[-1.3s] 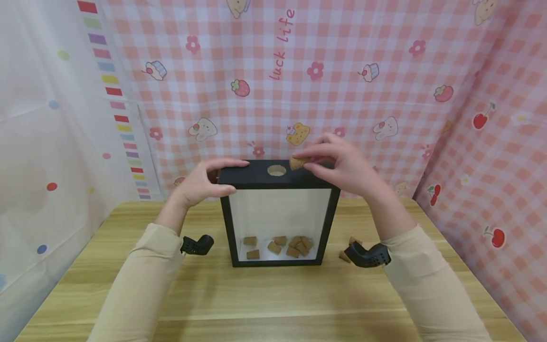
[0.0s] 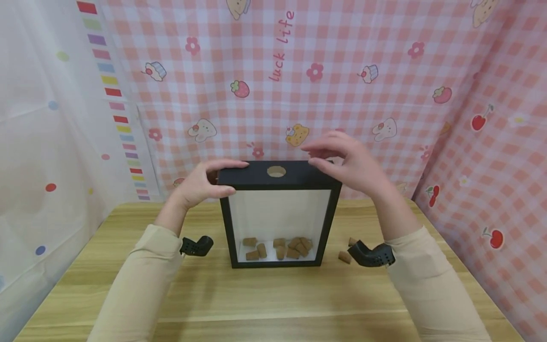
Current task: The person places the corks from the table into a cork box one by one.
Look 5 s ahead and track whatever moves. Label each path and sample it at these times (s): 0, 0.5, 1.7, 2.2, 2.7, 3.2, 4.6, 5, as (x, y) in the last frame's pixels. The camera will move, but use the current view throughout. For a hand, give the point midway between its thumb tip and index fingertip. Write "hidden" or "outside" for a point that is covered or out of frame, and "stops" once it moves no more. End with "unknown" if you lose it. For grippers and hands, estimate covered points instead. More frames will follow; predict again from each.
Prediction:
brown cork: (344, 257) (344, 257) (344, 257) (344, 257) (344, 259) (342, 261) (363, 204) (357, 171)
right hand: (305, 158) (350, 170) (346, 240) (344, 253) (340, 256) (337, 258) (359, 202) (354, 172)

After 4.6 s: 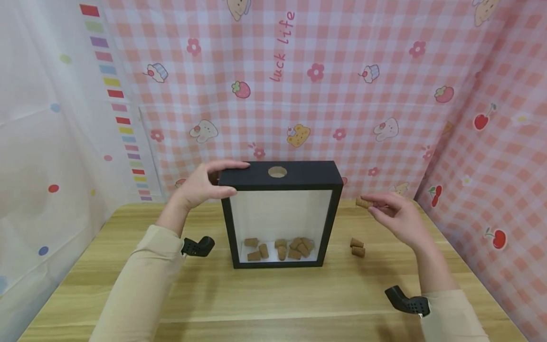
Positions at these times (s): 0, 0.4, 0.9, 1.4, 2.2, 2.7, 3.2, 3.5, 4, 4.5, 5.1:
brown cork: (363, 203) (357, 170) (311, 165) (280, 166) hidden hidden hidden hidden hidden hidden hidden
right hand: (360, 202) (355, 172) (314, 164) (281, 163) (304, 162) (347, 180) (364, 204) (361, 219) (359, 234) (357, 243) (355, 247)

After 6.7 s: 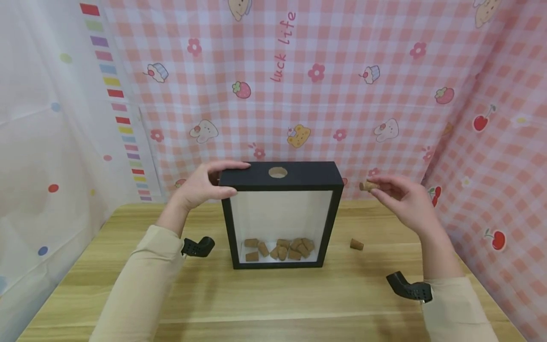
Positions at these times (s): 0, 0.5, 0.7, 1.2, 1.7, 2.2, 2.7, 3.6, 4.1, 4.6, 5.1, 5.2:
brown cork: (368, 186) (339, 164) (322, 164) (290, 167) (276, 193) hidden hidden hidden hidden hidden hidden hidden
right hand: (365, 187) (339, 167) (322, 164) (289, 166) (279, 159) (302, 160) (346, 170) (357, 215) (354, 229) (353, 235) stops

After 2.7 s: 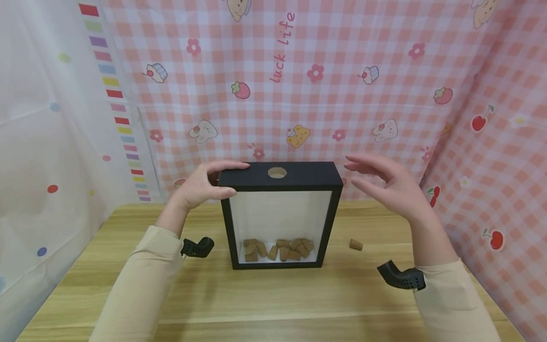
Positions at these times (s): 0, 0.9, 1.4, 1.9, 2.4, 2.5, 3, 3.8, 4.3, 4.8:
brown cork: (356, 245) (356, 245) (356, 245) (356, 245) (356, 244) (356, 244) (358, 246) (365, 191) (343, 160) (300, 167)
right hand: (345, 171) (356, 215) (353, 229) (352, 235) (349, 238) (349, 238) (353, 239) (360, 190) (343, 163) (300, 166)

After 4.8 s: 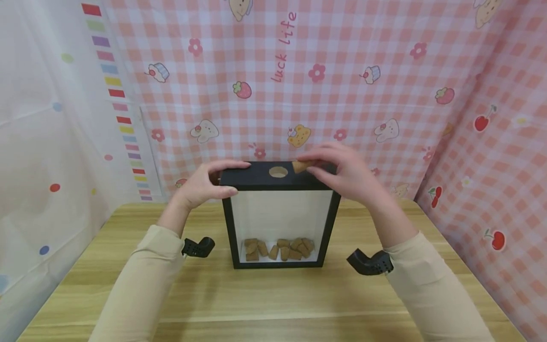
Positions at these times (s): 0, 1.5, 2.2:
right hand: (301, 165) (324, 174) (349, 189)

